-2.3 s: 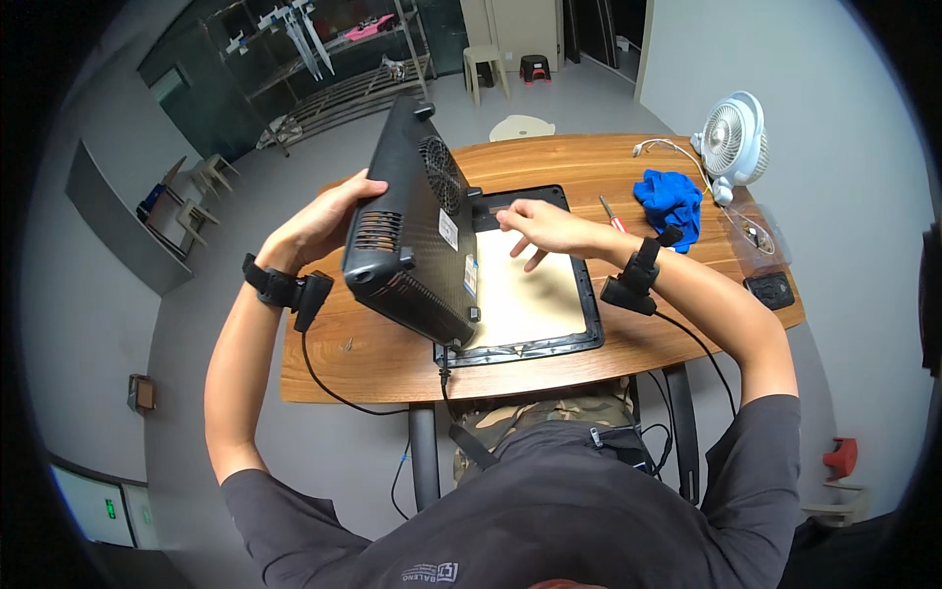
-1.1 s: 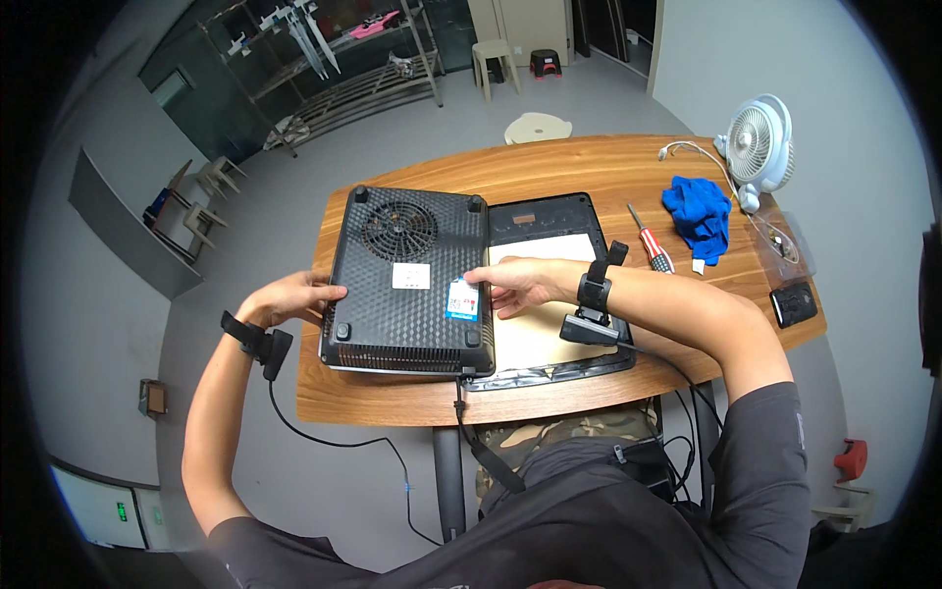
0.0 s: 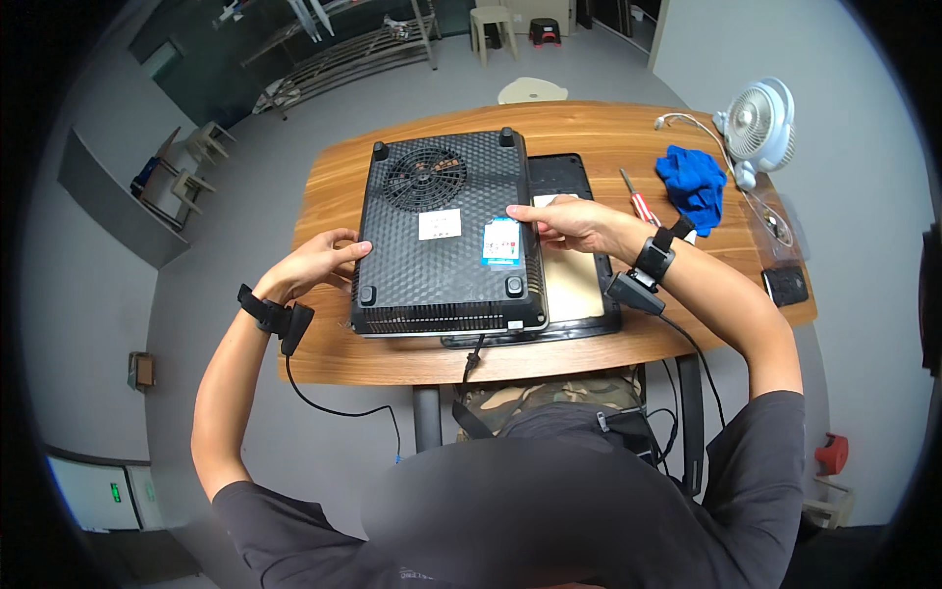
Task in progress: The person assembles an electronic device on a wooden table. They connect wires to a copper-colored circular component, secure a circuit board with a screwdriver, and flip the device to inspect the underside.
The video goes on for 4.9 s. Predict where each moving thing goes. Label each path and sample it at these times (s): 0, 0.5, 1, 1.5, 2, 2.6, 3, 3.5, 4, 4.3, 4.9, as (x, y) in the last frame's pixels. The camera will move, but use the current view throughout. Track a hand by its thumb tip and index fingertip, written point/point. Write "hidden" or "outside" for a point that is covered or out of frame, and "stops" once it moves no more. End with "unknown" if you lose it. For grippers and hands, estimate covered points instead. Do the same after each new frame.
black induction cooker base housing: (445, 228) (461, 238) stops
black power cord: (473, 361) (473, 361) (473, 361) (473, 361) (473, 361) (454, 374) (481, 383) (522, 390) stops
left hand: (369, 243)/(359, 242) (380, 246)/(380, 246) (377, 253)/(379, 258) (376, 254)/(375, 253) (376, 251)/(376, 255) (378, 247)/(379, 254) (378, 249)/(378, 257) (381, 252)/(378, 254) (380, 250)/(381, 256) (383, 250)/(382, 256) (387, 253)/(376, 256)
right hand: (505, 211)/(530, 224) (535, 222)/(559, 240) (515, 217)/(534, 236) (516, 223)/(536, 241) (519, 225)/(532, 245) (482, 368)/(481, 356) (498, 377)/(499, 369) (536, 380)/(532, 372) (544, 380)/(531, 369) (552, 379)/(535, 367) (548, 373)/(529, 362)

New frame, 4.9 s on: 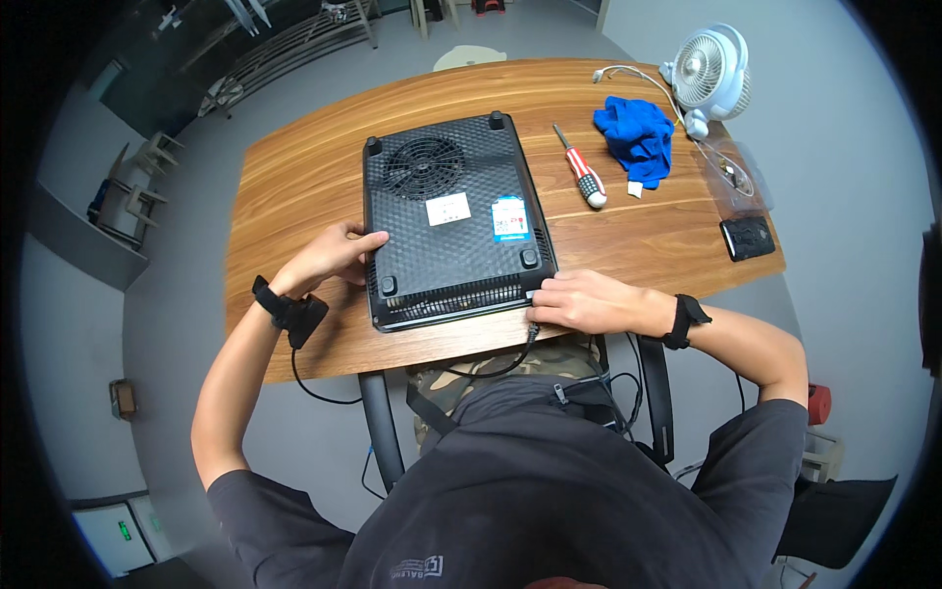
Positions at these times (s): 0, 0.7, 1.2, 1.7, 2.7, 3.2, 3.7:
left hand: (386, 233)/(368, 238) (383, 239)/(373, 247) (393, 254)/(377, 217) (391, 263)/(379, 215) (409, 262)/(382, 176) (412, 259)/(384, 175) (394, 235)/(373, 175)
right hand: (552, 321)/(533, 314) (549, 320)/(541, 312) (541, 250)/(516, 184) (543, 256)/(513, 186) (477, 174)/(495, 124) (480, 168)/(501, 118) unknown

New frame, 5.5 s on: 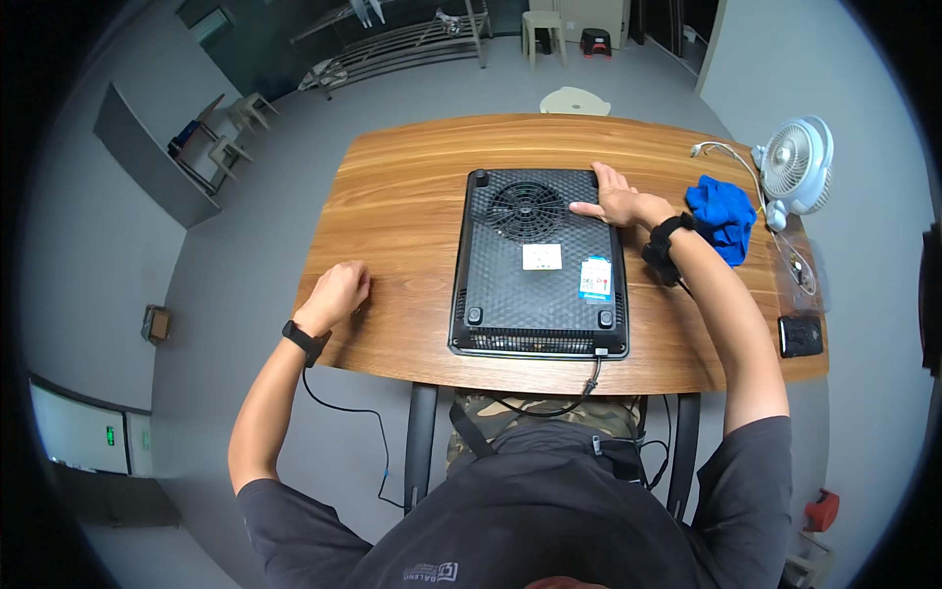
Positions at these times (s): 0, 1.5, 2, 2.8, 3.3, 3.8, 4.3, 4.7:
screwdriver with stars-and-stripes handle: hidden (601, 248) (595, 256) (604, 257) (605, 255) (642, 190) (571, 147) (531, 152)
small screw: hidden (518, 231) (527, 240) (537, 242) (533, 241) (554, 177) (502, 150) (465, 158)
left hand: (364, 283)/(362, 283) (511, 232)/(511, 233) (525, 244)/(525, 242) (533, 242)/(534, 239) (533, 244)/(534, 240) (497, 255)/(500, 204) (498, 289)/(518, 212) (507, 294)/(527, 215)
right hand: (568, 209)/(596, 163) (613, 273)/(607, 247) (611, 282)/(604, 258) (616, 285)/(610, 258) (616, 288)/(608, 254) (655, 210)/(654, 182) (568, 135)/(562, 118) (513, 129)/(504, 118)

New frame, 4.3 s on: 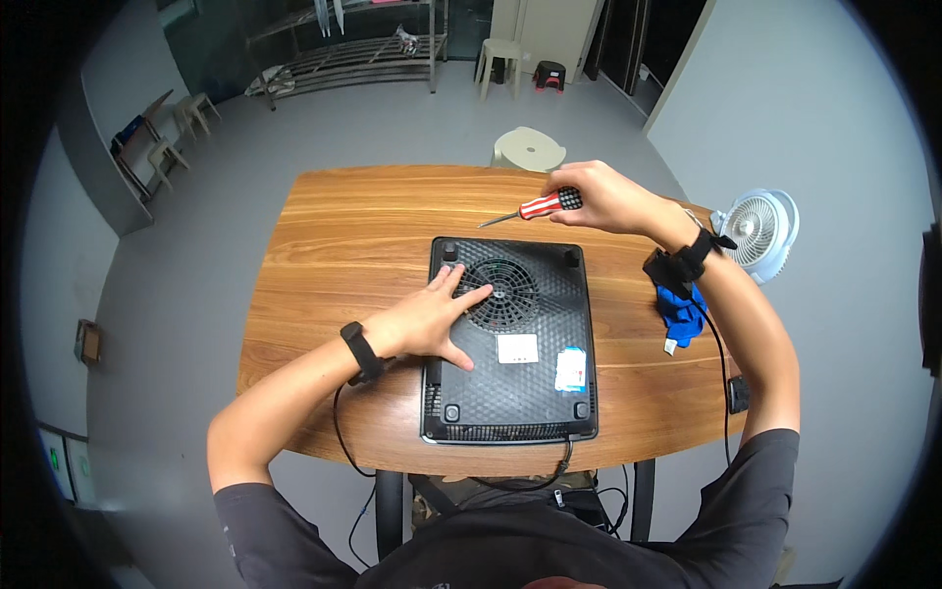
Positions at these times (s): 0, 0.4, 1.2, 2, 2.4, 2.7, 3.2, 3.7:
screwdriver with stars-and-stripes handle: (537, 208) (476, 200) (449, 208) (448, 211) (449, 214) (439, 208) stops
small screw: (481, 225) (438, 228) (431, 235) hidden hidden hidden hidden hidden
right hand: (556, 217)/(551, 196) (496, 202)/(486, 186) (464, 205)/(457, 192) (459, 212)/(461, 197) (446, 201)/(455, 178) (439, 200)/(449, 185) (435, 202)/(434, 185) (441, 200)/(441, 180)

